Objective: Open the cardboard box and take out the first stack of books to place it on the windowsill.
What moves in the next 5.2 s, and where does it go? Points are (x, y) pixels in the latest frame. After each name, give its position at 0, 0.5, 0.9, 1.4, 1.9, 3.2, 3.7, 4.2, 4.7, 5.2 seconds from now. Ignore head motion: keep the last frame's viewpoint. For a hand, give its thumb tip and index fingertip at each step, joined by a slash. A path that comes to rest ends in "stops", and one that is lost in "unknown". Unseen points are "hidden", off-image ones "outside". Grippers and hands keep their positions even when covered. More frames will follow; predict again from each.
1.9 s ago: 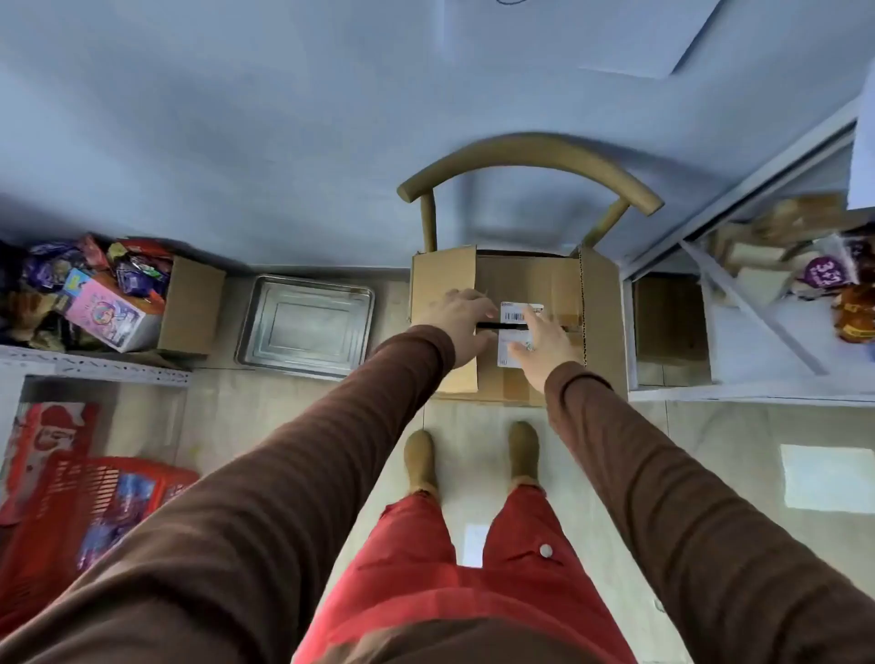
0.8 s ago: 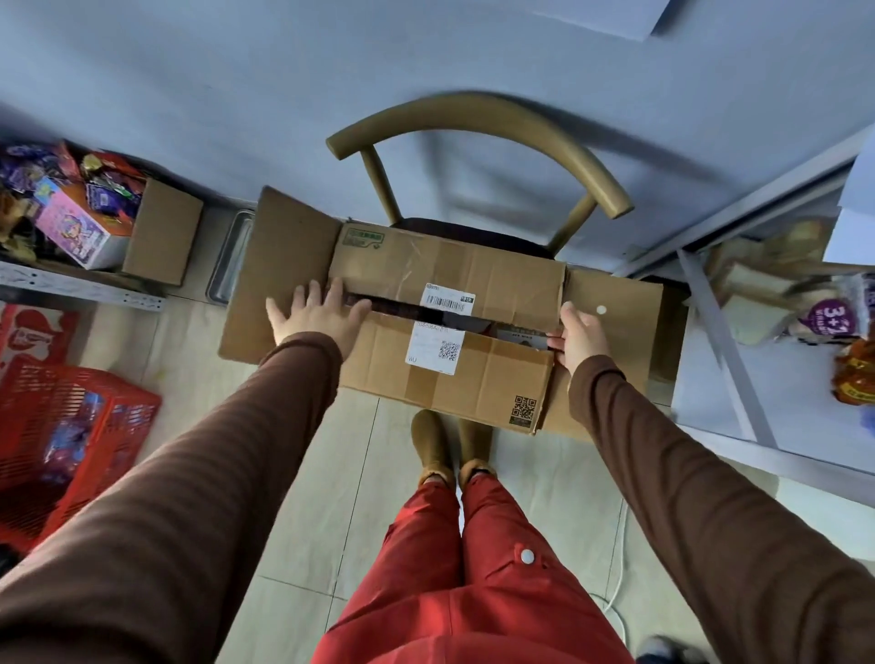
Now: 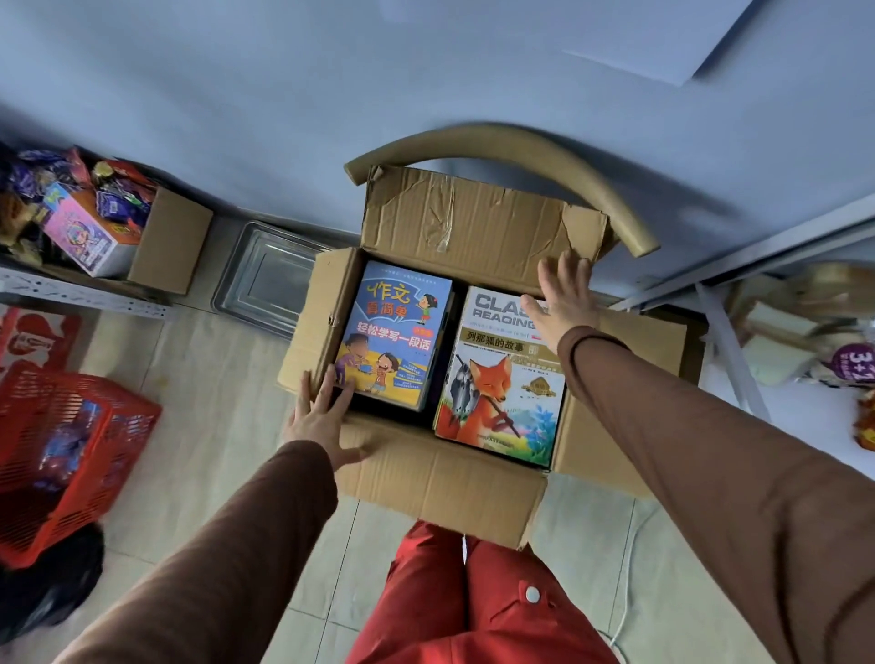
book stack with blue cartoon cover: (392, 335) (392, 335) (396, 332) (389, 330) (397, 340) outside hidden hidden hidden hidden
left hand: (369, 451)/(349, 376) (388, 396)/(367, 346) (381, 366)/(362, 325) (381, 359)/(359, 323) (363, 344)/(347, 333) outside unknown
right hand: (527, 298)/(545, 264) (439, 345)/(453, 315) (408, 348)/(434, 353) (389, 330)/(417, 349) (404, 357)/(412, 350) outside unknown

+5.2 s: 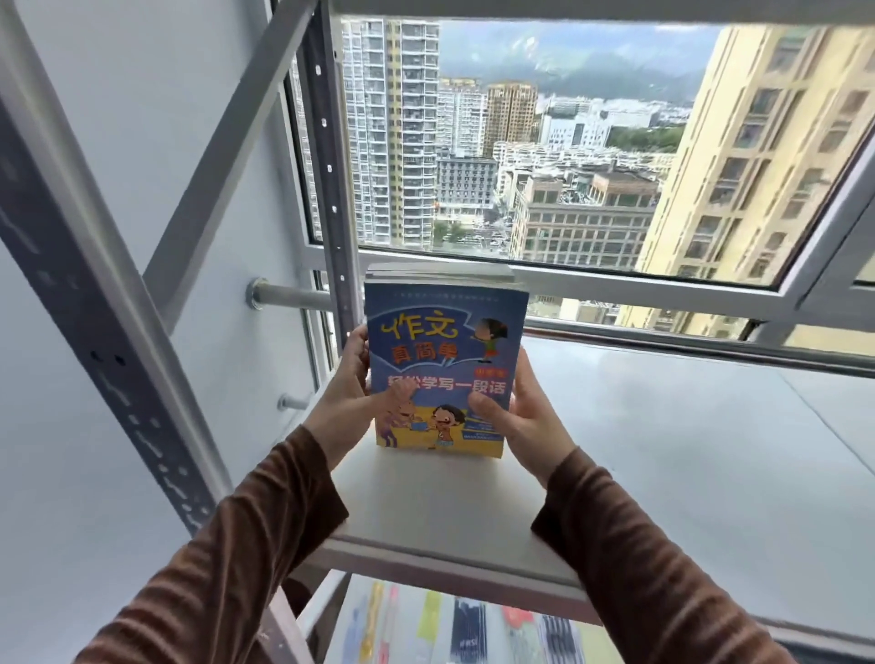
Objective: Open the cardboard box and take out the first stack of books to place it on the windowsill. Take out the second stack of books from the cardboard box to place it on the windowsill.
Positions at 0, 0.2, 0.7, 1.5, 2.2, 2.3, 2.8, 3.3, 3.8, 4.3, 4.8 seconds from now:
book stack with blue cartoon cover: (443, 364) (443, 368) (438, 332) (405, 336) stops
left hand: (415, 382)/(391, 331) (421, 411)/(395, 341) (406, 358)/(406, 345) (375, 346)/(364, 333) (464, 375)/(473, 356) (508, 409)/(520, 388) outside unknown
right hand: (469, 390)/(491, 336) (456, 416)/(488, 344) (453, 372)/(457, 363) (422, 337)/(425, 347) (520, 409)/(527, 391) (565, 442)/(573, 422) outside unknown

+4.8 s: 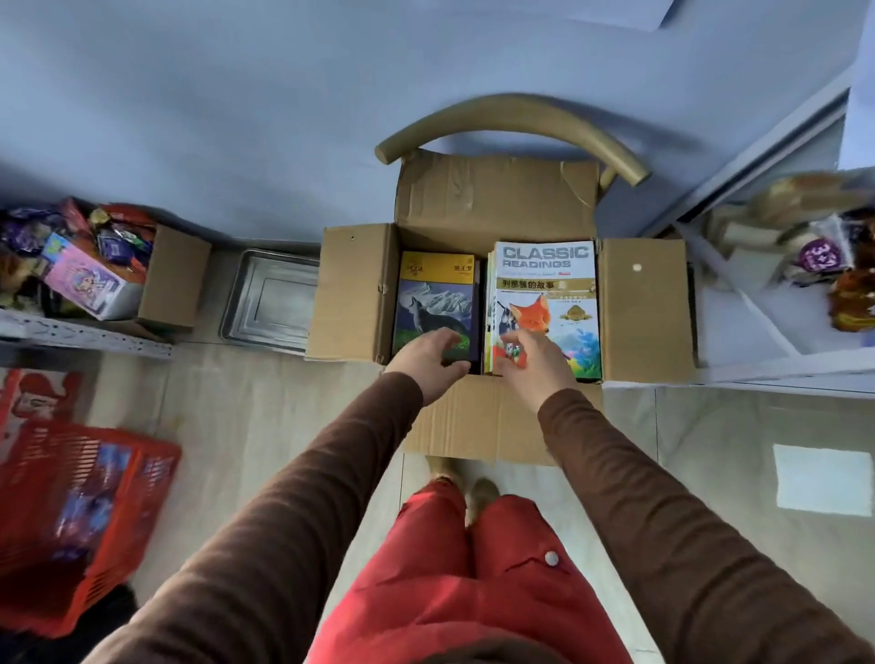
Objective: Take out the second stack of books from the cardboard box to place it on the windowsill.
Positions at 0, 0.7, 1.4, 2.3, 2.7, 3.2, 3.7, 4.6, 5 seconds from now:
book stack with fox cover: (545, 309) (547, 306) (548, 304) (241, 368) outside hidden hidden hidden hidden
left hand: (467, 363)/(458, 341) (519, 324)/(489, 314) (538, 313)/(503, 314) (227, 399)/(212, 386) outside unknown
right hand: (497, 358)/(502, 341) (539, 343)/(557, 303) (550, 335)/(565, 305) (285, 345)/(303, 338) outside unknown

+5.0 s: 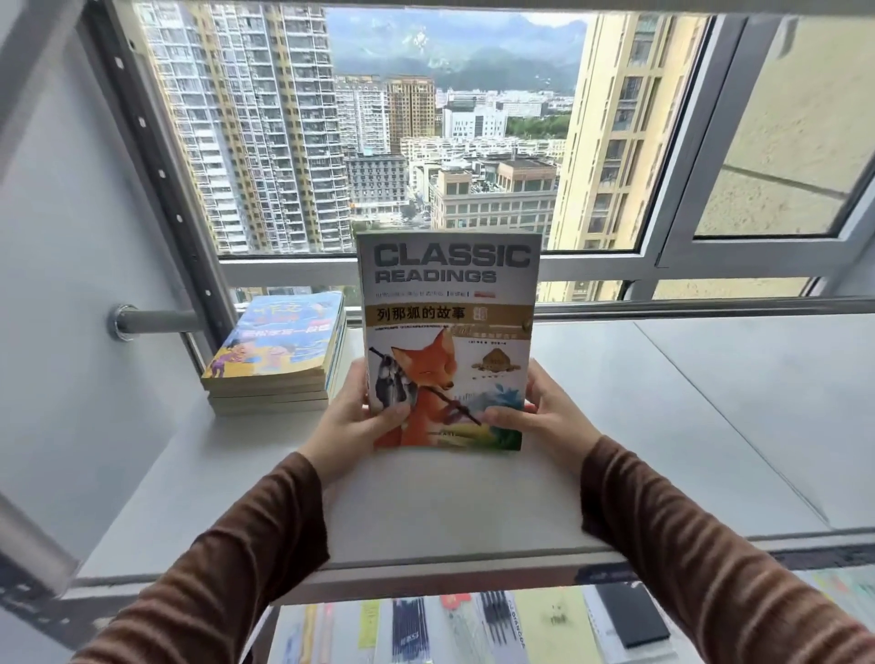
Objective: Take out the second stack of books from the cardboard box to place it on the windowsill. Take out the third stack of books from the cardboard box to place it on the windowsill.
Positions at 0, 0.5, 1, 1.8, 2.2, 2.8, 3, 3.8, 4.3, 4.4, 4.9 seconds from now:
book stack with fox cover: (447, 341) (423, 337) (413, 341) stops
left hand: (408, 406)/(394, 371) (378, 360)/(386, 360) (373, 368)/(347, 346) (467, 393)/(459, 349) (793, 568)/(788, 508) unknown
right hand: (484, 408)/(491, 367) (449, 355)/(447, 356) (450, 354)/(447, 357) (551, 401)/(556, 374) outside unknown

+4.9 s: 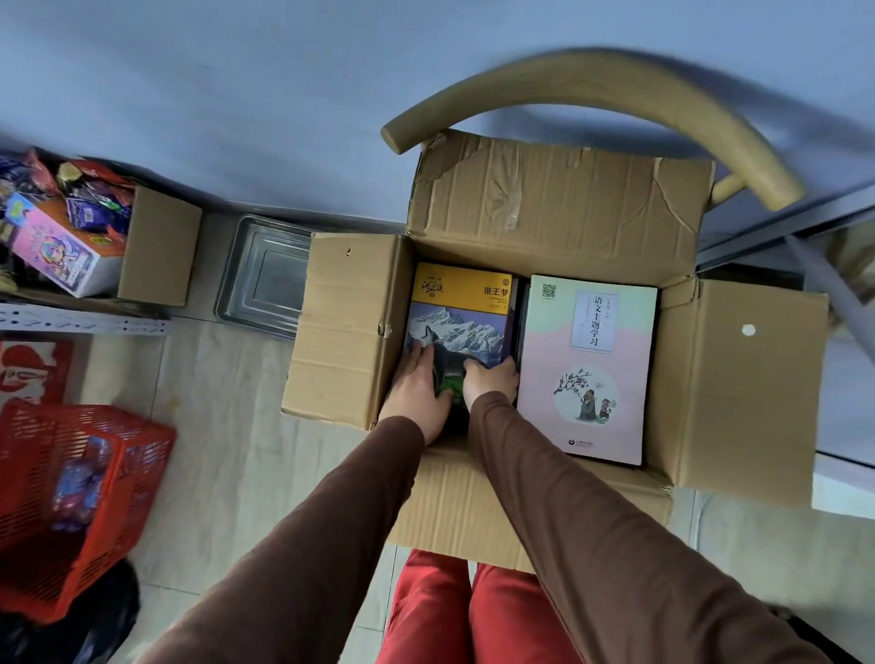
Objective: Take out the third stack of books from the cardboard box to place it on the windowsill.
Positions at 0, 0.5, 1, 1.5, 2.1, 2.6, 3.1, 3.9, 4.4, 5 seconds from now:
book stack with wolf cover: (458, 335) (456, 335) (454, 337) (485, 357) outside hidden hidden hidden hidden hidden
left hand: (445, 388)/(425, 339) (446, 384)/(422, 338) (444, 382)/(420, 336) (453, 360)/(424, 353) outside unknown
right hand: (469, 359)/(510, 359) (462, 338)/(502, 359) (460, 350)/(488, 356) (499, 375)/(516, 360) outside/(38, 510) unknown

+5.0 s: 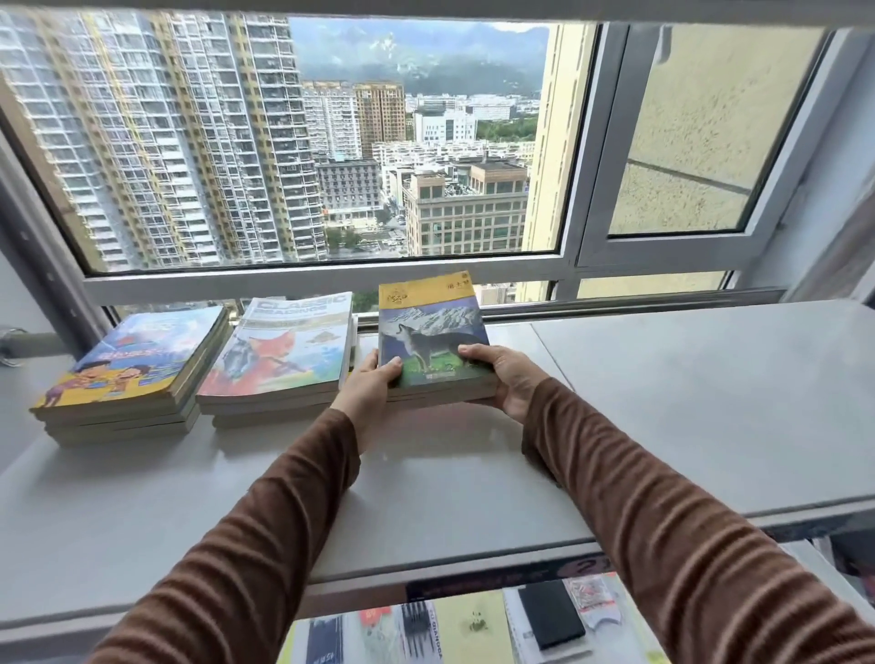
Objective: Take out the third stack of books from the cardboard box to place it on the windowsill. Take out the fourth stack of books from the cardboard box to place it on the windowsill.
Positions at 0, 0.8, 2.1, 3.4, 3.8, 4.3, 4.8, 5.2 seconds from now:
left hand: (402, 362)/(396, 349) (409, 363)/(380, 336) unknown
right hand: (454, 355)/(456, 357) (472, 359)/(478, 353) unknown

